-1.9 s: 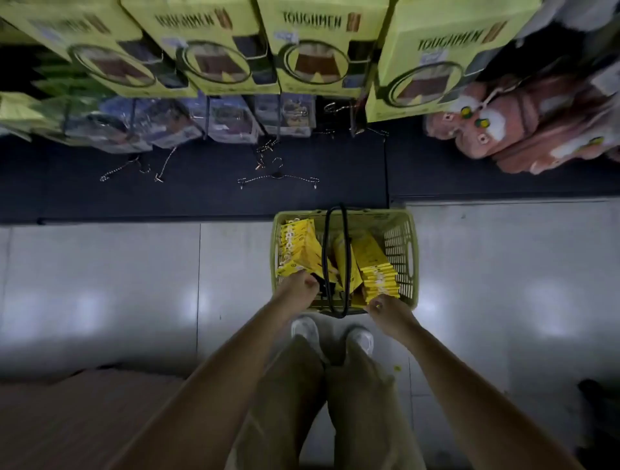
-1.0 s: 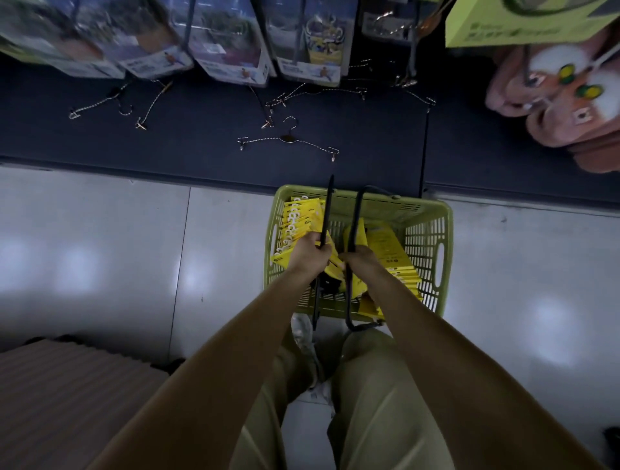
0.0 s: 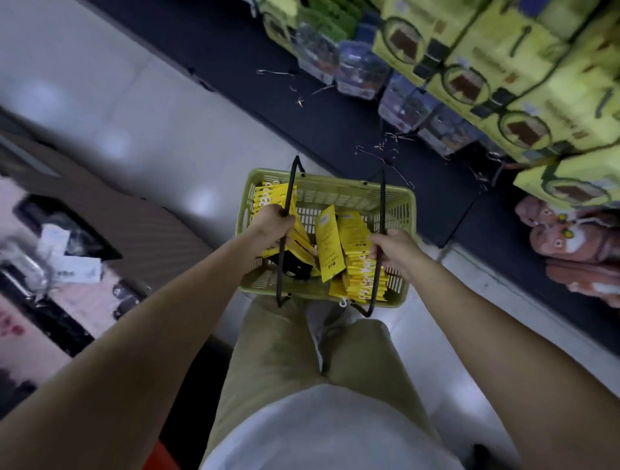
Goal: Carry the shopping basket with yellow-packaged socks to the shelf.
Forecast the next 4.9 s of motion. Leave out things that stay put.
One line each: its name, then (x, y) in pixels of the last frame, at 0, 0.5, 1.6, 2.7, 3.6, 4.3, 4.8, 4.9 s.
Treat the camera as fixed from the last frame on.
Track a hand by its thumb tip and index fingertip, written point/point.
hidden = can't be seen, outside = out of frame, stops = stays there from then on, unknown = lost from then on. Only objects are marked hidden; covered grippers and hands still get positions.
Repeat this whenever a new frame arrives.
green shopping basket: (326, 237) (187, 126) outside outside outside outside outside outside
left hand: (287, 214)/(287, 219) (147, 119)/(147, 123) outside outside outside outside outside outside
right hand: (366, 233)/(367, 236) (232, 101)/(235, 107) outside outside outside outside outside outside

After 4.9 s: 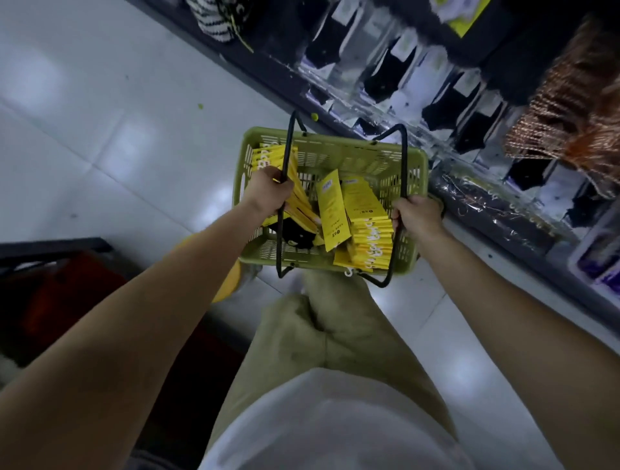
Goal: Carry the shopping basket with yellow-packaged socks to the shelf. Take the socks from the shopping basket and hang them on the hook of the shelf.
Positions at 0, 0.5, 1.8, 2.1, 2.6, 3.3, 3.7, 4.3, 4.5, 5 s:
green shopping basket: (331, 202) (301, 132) (232, 121) (237, 130) (239, 135) (248, 133) stops
left hand: (288, 181)/(287, 182) (253, 95)/(251, 98) (187, 83)/(194, 76) (181, 81)/(187, 80) (187, 118)/(190, 108) (247, 162)/(246, 150) (243, 145)/(243, 144) (260, 136)/(266, 132) (261, 145)/(265, 138) (267, 132)/(265, 120)
right hand: (397, 203)/(394, 208) (357, 138)/(351, 143) (270, 129)/(264, 130) (279, 138)/(279, 134) (271, 156)/(287, 154) (268, 148)/(280, 139) (276, 147)/(283, 143) (274, 151)/(286, 144) (272, 153)/(288, 141) (275, 142)/(284, 125)

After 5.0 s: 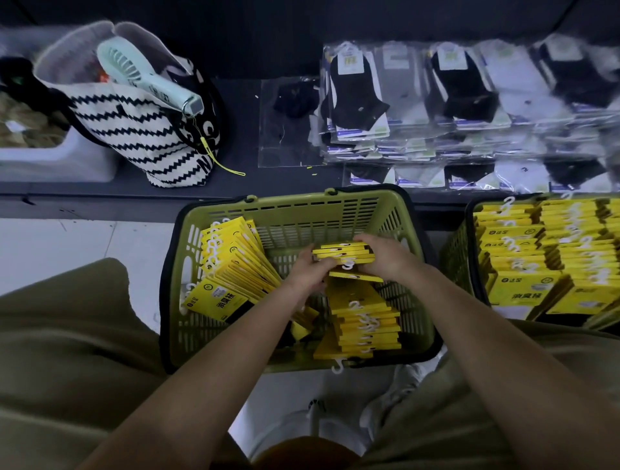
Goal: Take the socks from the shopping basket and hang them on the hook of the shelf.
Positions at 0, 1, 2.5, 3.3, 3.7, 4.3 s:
gray socks on yellow card: (344, 258) (305, 229) outside outside outside hidden
left hand: (337, 261)/(314, 246) (301, 190)/(283, 163) outside outside outside outside
right hand: (355, 269)/(352, 235) (326, 174)/(351, 143) outside outside outside outside

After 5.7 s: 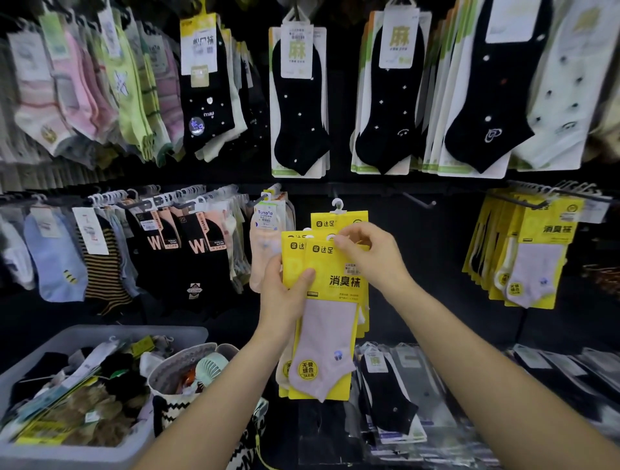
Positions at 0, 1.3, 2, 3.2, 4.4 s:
lilac socks on yellow card: (327, 318) (335, 276) (351, 275) hidden hidden
cream socks on yellow card: hidden (279, 307) (313, 321) (345, 276) hidden
black socks on yellow card: hidden hidden hidden (312, 312) (331, 294)
left hand: (311, 266)/(300, 254) (261, 253)/(261, 248) (312, 265)/(303, 256) (303, 268)/(306, 262) (316, 307)/(301, 299)
right hand: (334, 237)/(339, 238) (345, 201)/(338, 199) (327, 236)/(327, 243) (326, 230)/(325, 237) (368, 288)/(367, 276)

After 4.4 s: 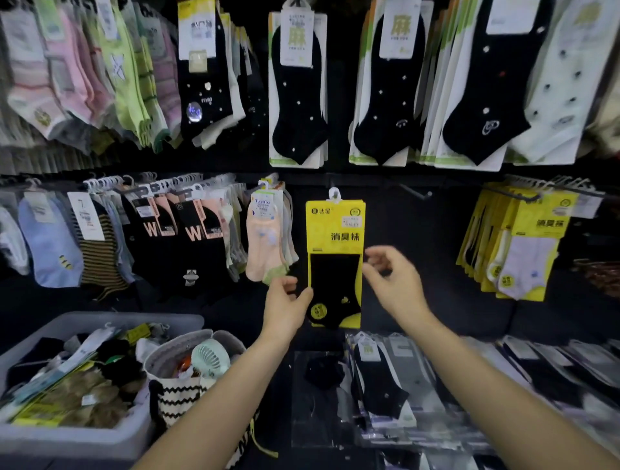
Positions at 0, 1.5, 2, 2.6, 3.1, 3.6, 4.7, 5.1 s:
black socks on yellow card: hidden outside outside outside outside (349, 456) (342, 276) (345, 276)
white socks on yellow card: hidden hidden hidden hidden hidden hidden (281, 275) (262, 295)
left hand: (311, 295)/(297, 287) outside outside outside outside/(336, 451) (344, 405)/(324, 366) (262, 225)/(250, 213) (244, 245)/(232, 230)
right hand: (363, 277)/(363, 265) outside outside outside outside/(367, 460) (348, 402)/(362, 385) (361, 208)/(364, 208) (358, 214)/(360, 212)

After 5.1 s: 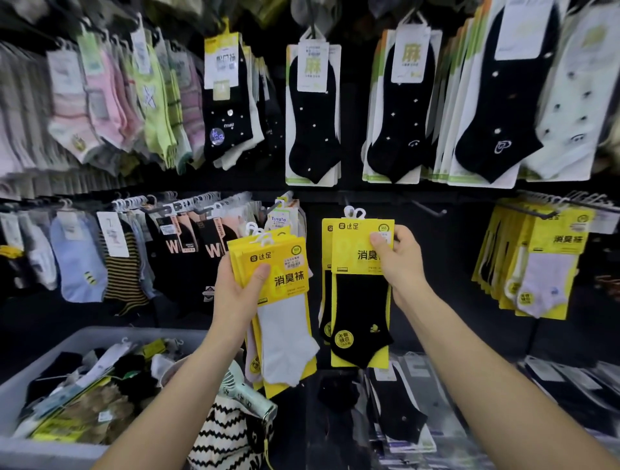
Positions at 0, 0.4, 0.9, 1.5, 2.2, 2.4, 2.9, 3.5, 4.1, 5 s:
black socks on yellow card: (361, 293) (353, 287) (353, 275) (353, 275) hidden hidden hidden hidden hidden hidden
white socks on yellow card: (281, 312) (286, 311) (336, 324) (364, 310) (355, 312) (354, 292) (346, 280) (350, 273) (350, 273) hidden
lilac socks on yellow card: hidden hidden hidden (311, 321) (309, 325) (302, 322) (273, 324) (347, 324) (352, 295) (354, 277)
bunch of lilac socks on yellow cards: hidden hidden hidden hidden hidden hidden hidden (307, 324) (274, 325) (334, 323)
left hand: (263, 263)/(252, 248) (272, 258)/(261, 243) (326, 264)/(316, 250) (306, 257)/(302, 249) (320, 262)/(310, 246) (298, 261)/(290, 250) (269, 261)/(259, 252) (306, 255)/(311, 248) (257, 262)/(259, 260) (316, 247)/(324, 242)
right hand: (373, 232)/(375, 230) (362, 232)/(364, 231) (339, 258)/(350, 253) (367, 241)/(372, 242) (357, 223)/(358, 229) (361, 207)/(359, 212) (365, 210)/(362, 207) (357, 246)/(362, 246) (369, 227)/(380, 227) (357, 240)/(367, 249)

